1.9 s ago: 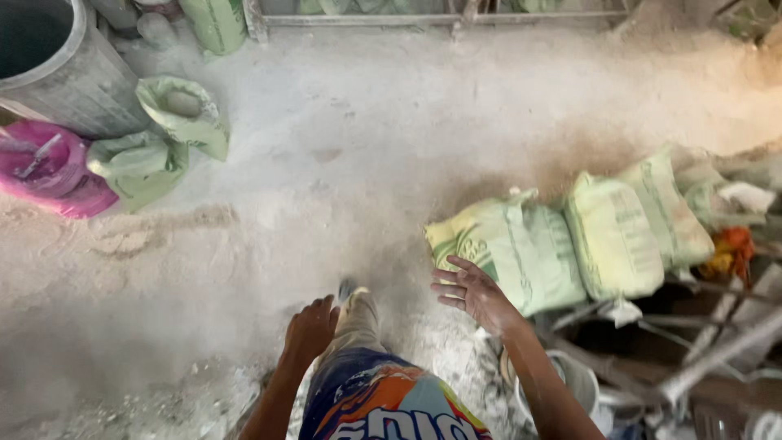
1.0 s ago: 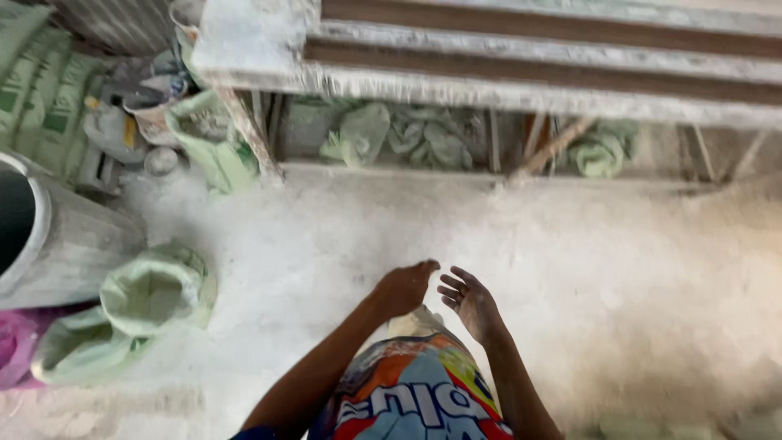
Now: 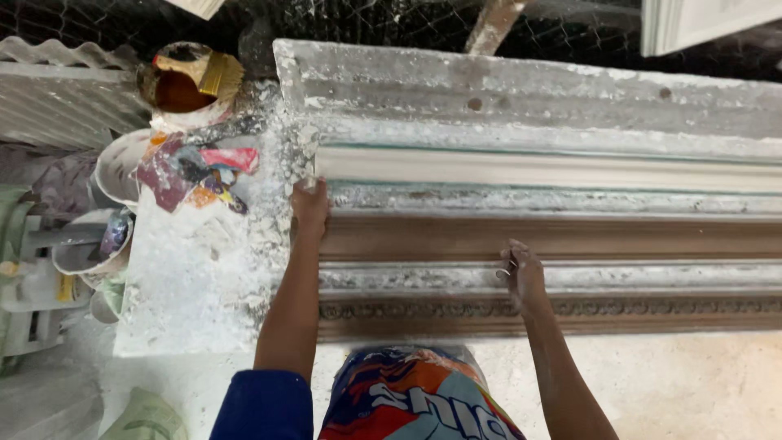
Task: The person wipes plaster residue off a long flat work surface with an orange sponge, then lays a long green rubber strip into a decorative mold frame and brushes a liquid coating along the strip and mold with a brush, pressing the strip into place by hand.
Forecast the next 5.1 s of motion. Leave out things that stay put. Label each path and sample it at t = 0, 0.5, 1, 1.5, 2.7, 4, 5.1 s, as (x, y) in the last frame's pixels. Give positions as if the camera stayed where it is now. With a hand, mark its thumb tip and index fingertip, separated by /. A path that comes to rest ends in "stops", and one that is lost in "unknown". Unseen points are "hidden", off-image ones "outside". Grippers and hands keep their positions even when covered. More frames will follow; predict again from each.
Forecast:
long white plaster cornice strip: (550, 170) (519, 184) (520, 201) (519, 186) (545, 174) (595, 240) (636, 130)
left hand: (322, 177)/(309, 178) (314, 204)/(314, 201) (284, 202)/(262, 203) (290, 171)/(282, 160) (479, 168)/(482, 192) (475, 235)/(471, 250) unknown
right hand: (519, 249)/(512, 242) (506, 209)/(498, 209) (508, 202)/(507, 206) (519, 191)/(514, 192) (498, 178)/(484, 190) outside (636, 365)/(617, 362)

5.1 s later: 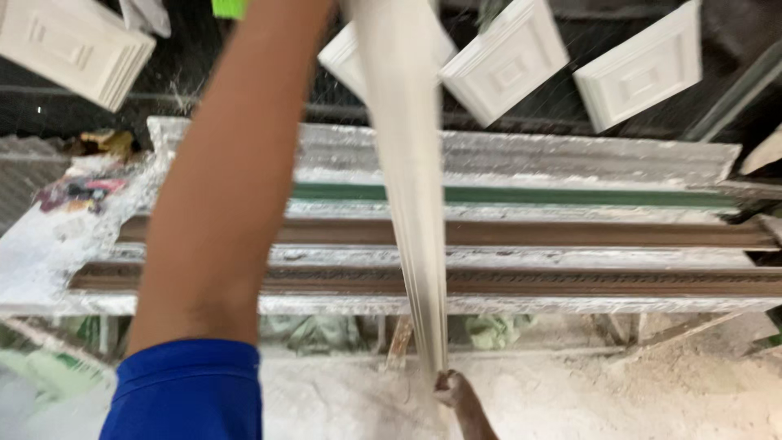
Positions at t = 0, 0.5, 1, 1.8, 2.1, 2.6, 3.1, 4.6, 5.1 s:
long white plaster cornice strip: (409, 171) (448, 186) (541, 221) (757, 381) outside hidden hidden hidden hidden
right hand: (460, 370)/(454, 376) (468, 372)/(458, 378) (525, 300)/(502, 274) (649, 345)/(681, 347) outside unknown

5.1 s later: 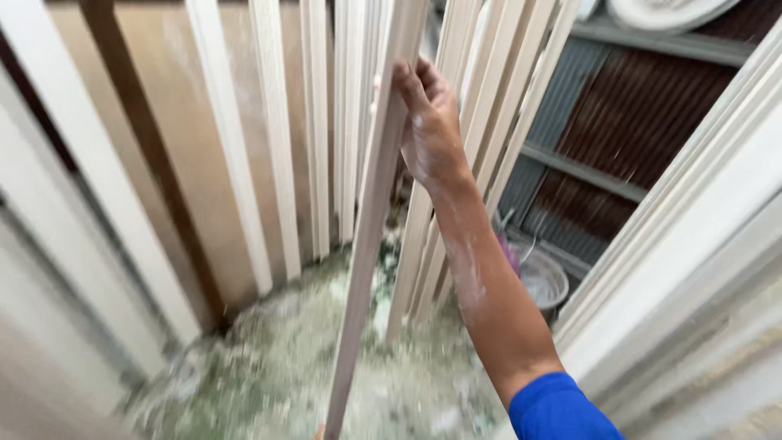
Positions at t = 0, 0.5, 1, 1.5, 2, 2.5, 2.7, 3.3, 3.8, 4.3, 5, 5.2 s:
long white plaster cornice strip: (373, 208) (474, 136) (519, 70) (517, 85) (520, 98) (479, 178) (470, 187) (439, 235) hidden hidden hidden hidden
left hand: (346, 398)/(346, 383) (407, 301)/(407, 287) (453, 229)/(453, 206) (451, 249)/(451, 232) (450, 268)/(449, 252) (443, 241)/(445, 239) (446, 228)/(444, 232) outside outside outside unknown
right hand: (405, 67)/(388, 58) (468, 78)/(469, 64) outside outside (515, 14)/outside (476, 225)/(480, 220) (414, 371)/(413, 361) outside outside unknown

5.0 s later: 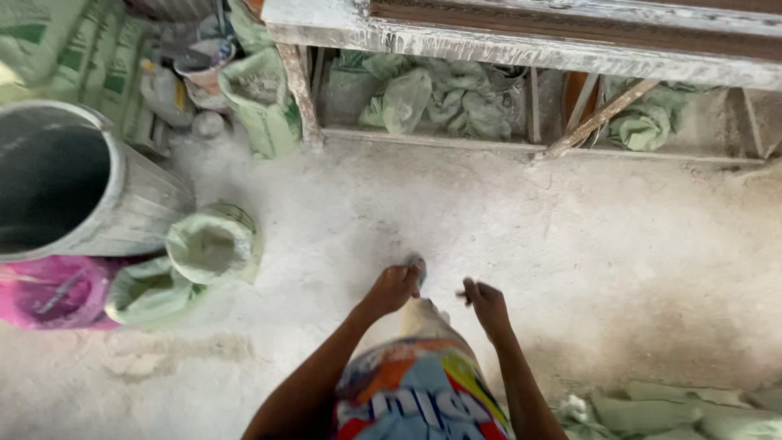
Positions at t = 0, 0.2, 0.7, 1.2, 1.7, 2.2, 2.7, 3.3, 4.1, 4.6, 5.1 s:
long plain brown mold: (721, 4) (721, 4) (721, 4) (721, 4) (721, 4) (721, 4) (721, 4) (721, 4) outside outside outside
left hand: (418, 267)/(415, 288) (420, 216)/(424, 208) (397, 51)/(397, 51) outside outside outside outside outside (374, 4)/(356, 6) outside outside
right hand: (466, 280)/(463, 294) (473, 210)/(472, 219) (495, 82)/(491, 85) (527, 33)/(522, 40) (577, 7)/(575, 8) outside outside outside (591, 53)/(606, 59) (619, 17)/(623, 28) outside/(593, 5)

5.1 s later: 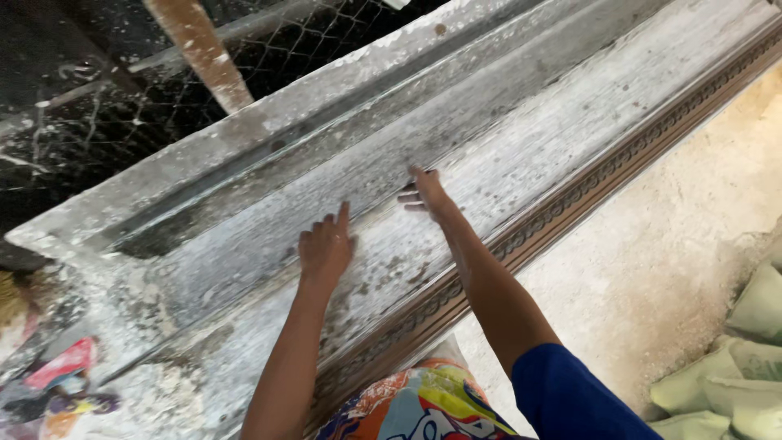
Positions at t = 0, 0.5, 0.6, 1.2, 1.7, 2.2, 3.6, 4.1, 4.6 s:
long plain brown mold: (434, 171) (445, 183) (433, 182) (375, 127) (359, 132) (324, 119) stops
long ornate brown mold: (538, 226) (538, 226) (538, 226) (538, 226) (538, 226) (538, 226) (477, 293) (498, 236) (501, 242)
left hand: (352, 235)/(342, 207) (350, 267)/(349, 250) (341, 256)/(342, 246) (282, 183)/(282, 174) (290, 173)/(272, 145) (287, 319)/(254, 315) (194, 375)/(165, 384) (394, 286)/(386, 276) (381, 333)/(381, 318)
right hand: (410, 165)/(412, 175) (559, 96)/(563, 99) (555, 92)/(563, 95) (507, 41)/(507, 46) (499, 37)/(508, 36) (454, 224)/(453, 204) (471, 229)/(475, 235) (461, 219)/(460, 227) (601, 144)/(602, 146)

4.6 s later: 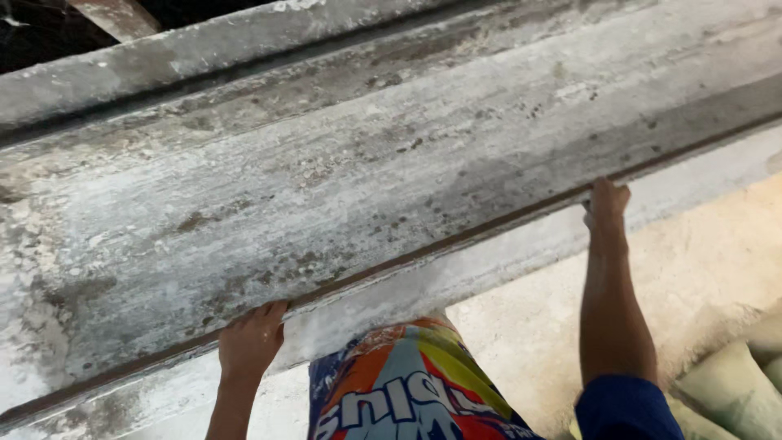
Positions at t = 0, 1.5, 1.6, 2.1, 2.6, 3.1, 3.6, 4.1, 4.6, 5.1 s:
long ornate brown mold: (440, 254) (308, 90) stops
left hand: (276, 317)/(280, 303) (228, 157)/(170, 161) (241, 179)/(194, 182) (235, 286)/(205, 262) (62, 333)/(55, 309) outside outside outside outside outside
right hand: (598, 171)/(600, 173) (508, 53)/(518, 49) (466, 96)/(470, 84) (222, 237)/(201, 244) (105, 322)/(108, 296) (194, 278)/(188, 263) (43, 304)/(21, 279) (33, 294)/(12, 272) (18, 308)/(16, 291) (155, 332)/(150, 320)

